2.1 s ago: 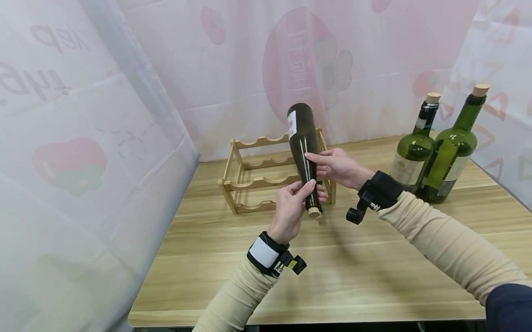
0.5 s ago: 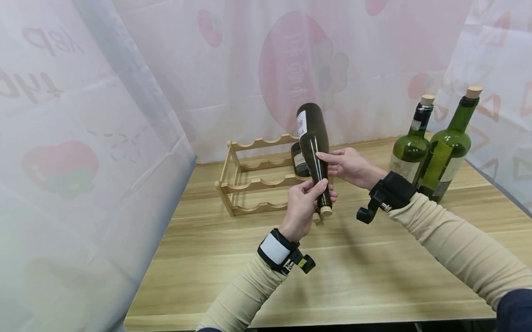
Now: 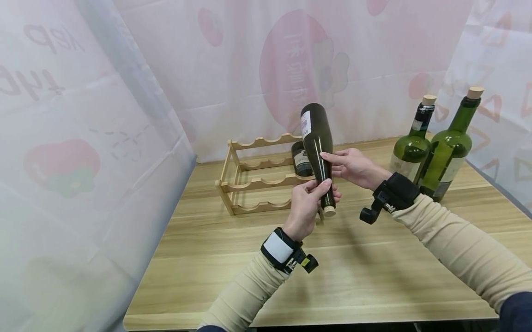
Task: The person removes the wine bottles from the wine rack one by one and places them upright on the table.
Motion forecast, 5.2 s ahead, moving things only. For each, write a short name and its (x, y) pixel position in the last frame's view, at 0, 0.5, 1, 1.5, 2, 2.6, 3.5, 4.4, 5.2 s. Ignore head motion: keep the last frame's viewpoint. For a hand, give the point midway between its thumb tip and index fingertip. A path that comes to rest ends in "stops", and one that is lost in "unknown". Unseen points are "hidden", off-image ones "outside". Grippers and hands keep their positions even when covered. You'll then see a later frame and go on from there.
tall tapered olive-brown wine bottle: (319, 151) (322, 151) (328, 150) (332, 151) (336, 150) (339, 151) (344, 152) (348, 155) (350, 152)
left hand: (324, 180) (329, 180) (335, 181) (338, 181) (342, 180) (346, 182) (350, 183) (352, 181) (352, 178)
right hand: (315, 158) (319, 158) (324, 158) (328, 157) (332, 158) (335, 158) (340, 159) unknown

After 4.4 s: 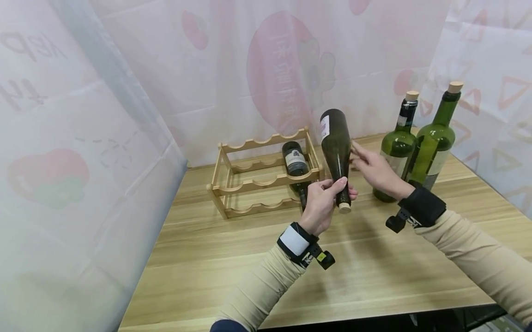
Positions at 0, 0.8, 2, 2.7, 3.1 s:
tall tapered olive-brown wine bottle: (337, 153) (339, 150) (342, 154) (347, 150) (358, 140)
left hand: (341, 179) (341, 176) (336, 167) (332, 163) (337, 165)

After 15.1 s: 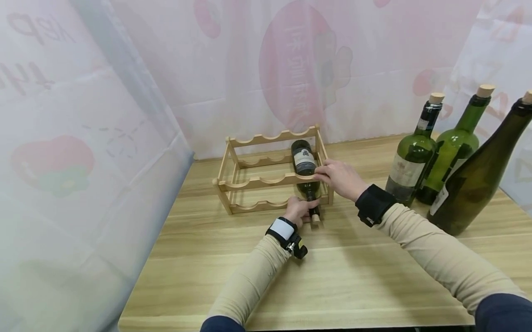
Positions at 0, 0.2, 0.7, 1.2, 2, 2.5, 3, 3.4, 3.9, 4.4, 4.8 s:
dark green wine bottle with white and grey label: (307, 174) (307, 174) (305, 174) (303, 175) (305, 175) (301, 181) (303, 185) (301, 187) stops
left hand: (307, 200) (307, 201) (301, 201) (305, 201) (305, 202) (302, 209) (304, 215) (302, 215) (303, 215) stops
right hand: (306, 177) (306, 177) (306, 175) (303, 172) (303, 168) (309, 166) (307, 171) (303, 168) (302, 165) (300, 164) (309, 161)

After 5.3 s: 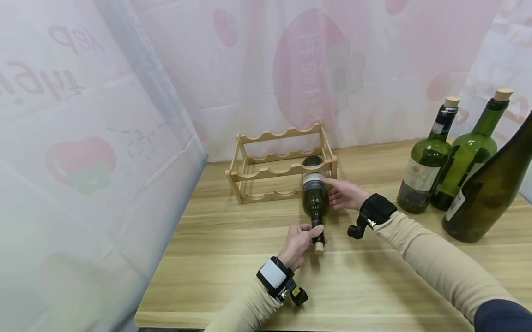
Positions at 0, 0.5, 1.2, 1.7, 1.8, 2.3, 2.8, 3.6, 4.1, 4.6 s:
dark green wine bottle with white and grey label: (315, 196) (316, 199) (315, 207) (312, 211) (312, 211) (309, 202) (306, 192) (316, 186) (326, 183) (334, 180)
left hand: (316, 226) (316, 229) (308, 240) (304, 246) (303, 246) (301, 240) (298, 232) (309, 225) (318, 223) (329, 221)
right hand: (317, 187) (312, 190) (311, 198) (310, 201) (310, 201) (308, 190) (305, 181) (315, 173) (323, 171) (333, 168)

